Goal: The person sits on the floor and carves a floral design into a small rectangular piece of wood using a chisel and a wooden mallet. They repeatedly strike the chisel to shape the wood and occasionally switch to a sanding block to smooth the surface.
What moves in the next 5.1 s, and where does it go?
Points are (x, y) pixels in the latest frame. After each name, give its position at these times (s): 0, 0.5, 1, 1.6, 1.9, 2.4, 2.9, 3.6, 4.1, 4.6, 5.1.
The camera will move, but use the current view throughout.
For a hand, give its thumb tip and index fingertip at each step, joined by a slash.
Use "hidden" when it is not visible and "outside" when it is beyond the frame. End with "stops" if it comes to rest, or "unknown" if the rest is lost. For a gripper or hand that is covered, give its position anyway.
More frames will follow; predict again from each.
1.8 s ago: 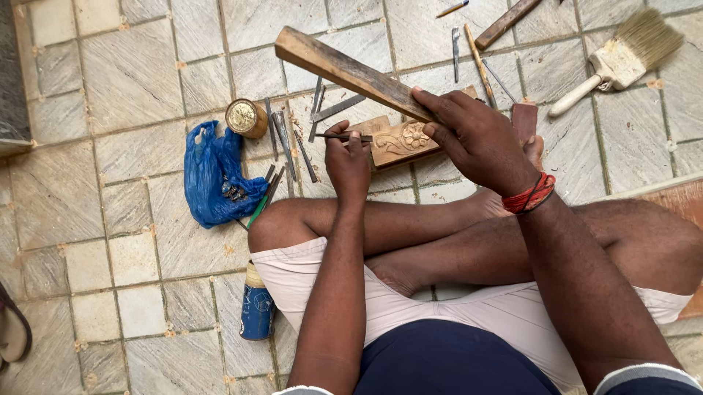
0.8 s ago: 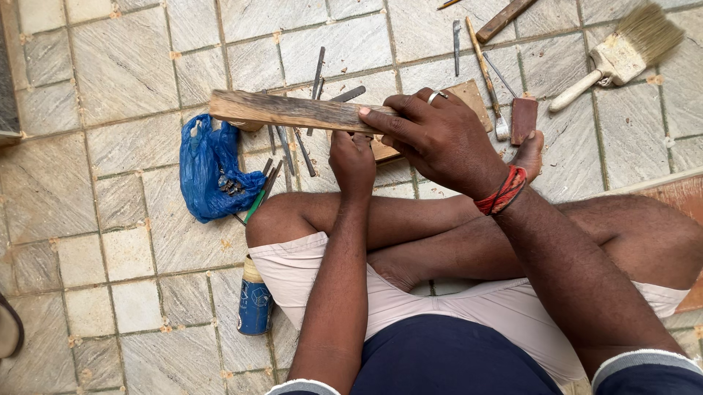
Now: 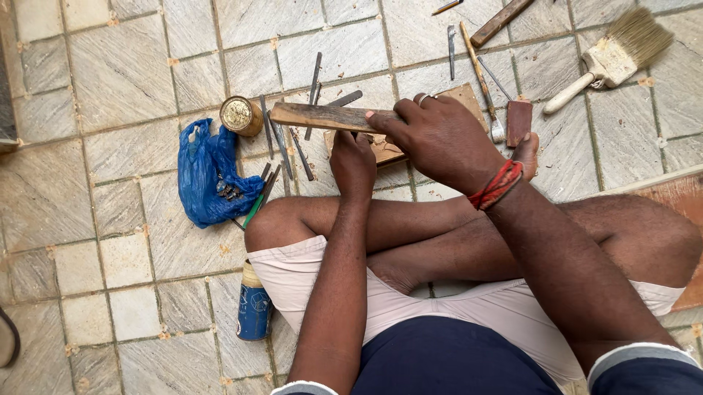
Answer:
wooden mallet stick: (341, 118) (338, 82) (324, 95) (338, 107) (346, 110) (336, 90) (337, 86) (421, 82) (446, 78) (434, 79) (451, 76)
thin dark chisel: (355, 134) (338, 121) (345, 122) (358, 127) (357, 128) (350, 119) (355, 117) (347, 149) (361, 128) (382, 125) (403, 121)
left hand: (362, 132)/(350, 127) (355, 125)/(349, 116) (360, 128)/(354, 127) (364, 131)/(353, 125) (366, 127)/(357, 121) (362, 124)/(356, 117) (367, 125)/(359, 122) (364, 146)/(358, 145) (367, 129)/(364, 124) (402, 101)/(416, 105) (426, 101)/(428, 105)
right hand: (395, 133)/(368, 112) (405, 124)/(393, 90) (397, 131)/(382, 100) (391, 131)/(373, 103) (402, 132)/(385, 107) (405, 130)/(392, 98) (398, 131)/(392, 103) (472, 143)/(471, 112) (483, 139)/(484, 108) (469, 137)/(469, 109) (473, 128)/(476, 102)

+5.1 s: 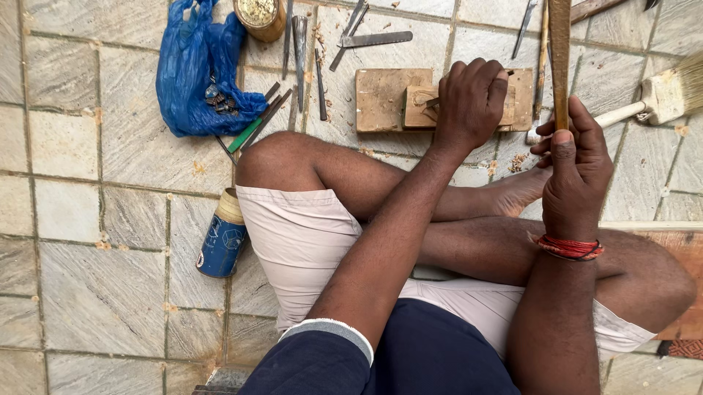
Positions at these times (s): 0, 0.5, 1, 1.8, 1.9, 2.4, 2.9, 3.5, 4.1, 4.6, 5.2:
wooden mallet stick: (560, 60) (560, 67) (557, 64) (557, 69) (536, 78) (524, 85) (629, 106) (674, 127) (691, 133) (686, 97) outside
thin dark chisel: (461, 91) (471, 89) (478, 91) (476, 90) (474, 89) (467, 93) (401, 78) (327, 60) (334, 94) stops
flower-carved wood piece: (456, 105) (456, 105) (456, 105) (456, 105) (456, 105) (456, 105) (456, 105) (456, 105) (472, 118) stops
wooden base block: (423, 97) (423, 97) (423, 97) (423, 97) (423, 97) (423, 97) (423, 97) (423, 97) (459, 104) (459, 111) (459, 111)
left hand: (501, 77)/(498, 82) (504, 72)/(501, 79) (505, 74)/(504, 85) (504, 72)/(499, 86) (503, 72)/(500, 82) (499, 80)/(496, 80) (384, 58)/(384, 58) (342, 79)/(338, 72) (433, 157)/(434, 86) (368, 106)/(374, 76) (344, 100)/(324, 98)
right hand: (561, 132)/(572, 102) (564, 132)/(575, 103) (550, 134)/(556, 104) (551, 137)/(550, 117) (551, 141)/(548, 122) (543, 151)/(536, 135) (588, 155)/(582, 141) (600, 150)/(589, 139) (612, 148)/(599, 139) (599, 130)/(613, 121) (625, 126)/(665, 114)

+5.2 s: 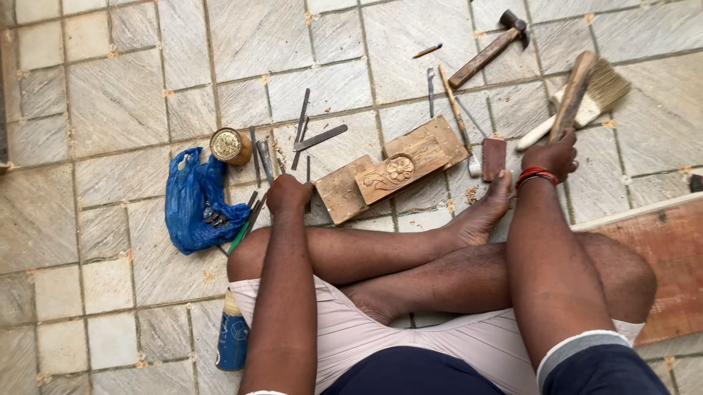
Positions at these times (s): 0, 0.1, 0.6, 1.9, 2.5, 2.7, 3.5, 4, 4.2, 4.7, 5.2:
wooden mallet stick: (572, 99) (573, 101) (562, 133) stops
thin dark chisel: (308, 181) (308, 181) (310, 169) (429, 171) (425, 177) (404, 189) (400, 196) (401, 175) (401, 194) (399, 169) (399, 195)
reddish-brown sanding block: (493, 159) (493, 159) hidden (385, 183) (368, 174) (380, 181) (389, 182) stops
left hand: (311, 187)/(296, 189) (315, 188)/(301, 190) (307, 173)/(308, 177) (368, 188)/(361, 168) (366, 194)/(357, 191) (381, 199)/(365, 193) (375, 212)/(375, 180) (376, 210)/(375, 179) (376, 210)/(376, 178) (375, 208)/(372, 175) (379, 212)/(375, 181)
right hand: (546, 152)/(573, 134) (539, 147)/(570, 130) (488, 162)/(501, 160) (432, 199)/(426, 183) (426, 194)/(421, 185) (408, 201)/(405, 191) (390, 198)/(395, 197) (395, 189)/(397, 190) (393, 192)/(398, 194) (395, 183)/(400, 187) (389, 184)/(396, 191)

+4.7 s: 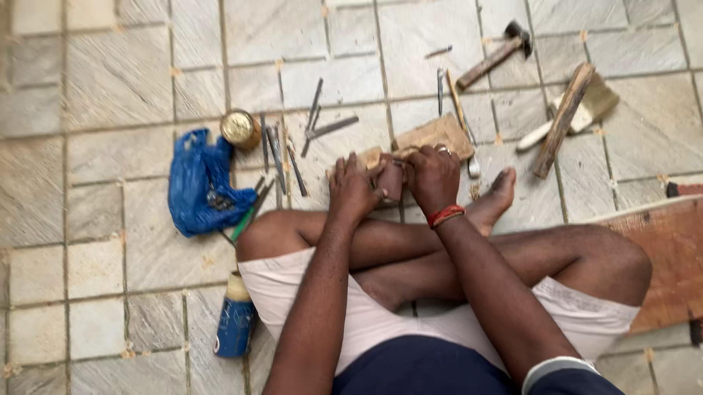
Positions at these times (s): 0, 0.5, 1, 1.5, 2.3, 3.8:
thin dark chisel: (405, 161) (406, 186) (408, 168) (406, 163) (401, 181) hidden

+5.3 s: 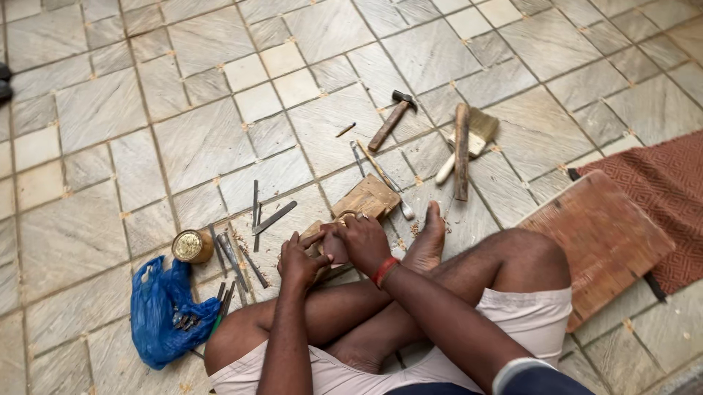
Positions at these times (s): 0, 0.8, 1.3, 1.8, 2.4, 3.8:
thin dark chisel: hidden hidden outside outside hidden (464, 148)
wooden base block: (343, 219) (343, 219) (343, 219) (343, 219) (343, 219) (341, 238)
left hand: (334, 262)/(323, 235) (332, 260)/(322, 232) (330, 250)/(310, 224) (332, 262)/(323, 236) (313, 248)/(309, 233) (365, 258)/(342, 206)
right hand: (346, 237)/(342, 231) (658, 125)/(646, 123) outside outside outside (452, 155)/(450, 158)

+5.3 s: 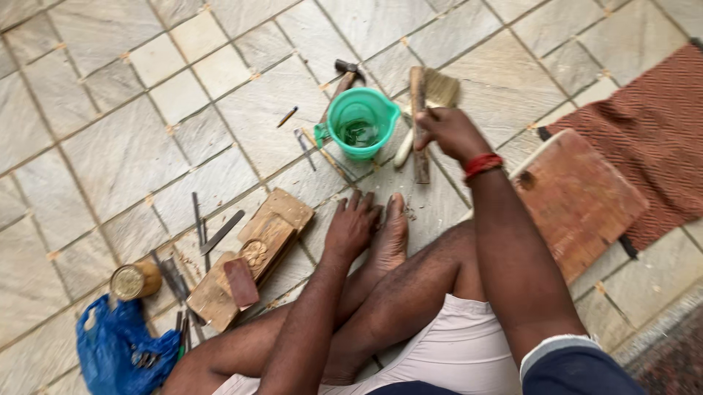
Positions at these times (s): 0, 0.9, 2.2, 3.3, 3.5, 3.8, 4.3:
wooden mallet stick: (420, 125) (401, 88) stops
thin dark chisel: (431, 114) hidden (599, 149) hidden hidden (493, 174) hidden
reddish-brown sanding block: (241, 282) (241, 282) (241, 282) (241, 282) (267, 278) (257, 278) (340, 218)
reddish wooden board stool: (577, 206) (559, 191) (502, 163) (370, 213) (389, 216) stops
thin long-handled brush: (331, 159) (301, 151) stops
left hand: (376, 224)/(379, 204) (367, 267)/(365, 255) (444, 222)/(427, 202) (300, 271)/(298, 262) (256, 273)/(239, 261) (250, 280)/(238, 265) (325, 216)/(309, 199)
right hand: (430, 114)/(431, 115) (576, 229)/(571, 238) (566, 156)/(578, 166) (453, 211)/(458, 195) (494, 193)/(488, 187) (494, 177)/(487, 164) (357, 133)/(360, 136)

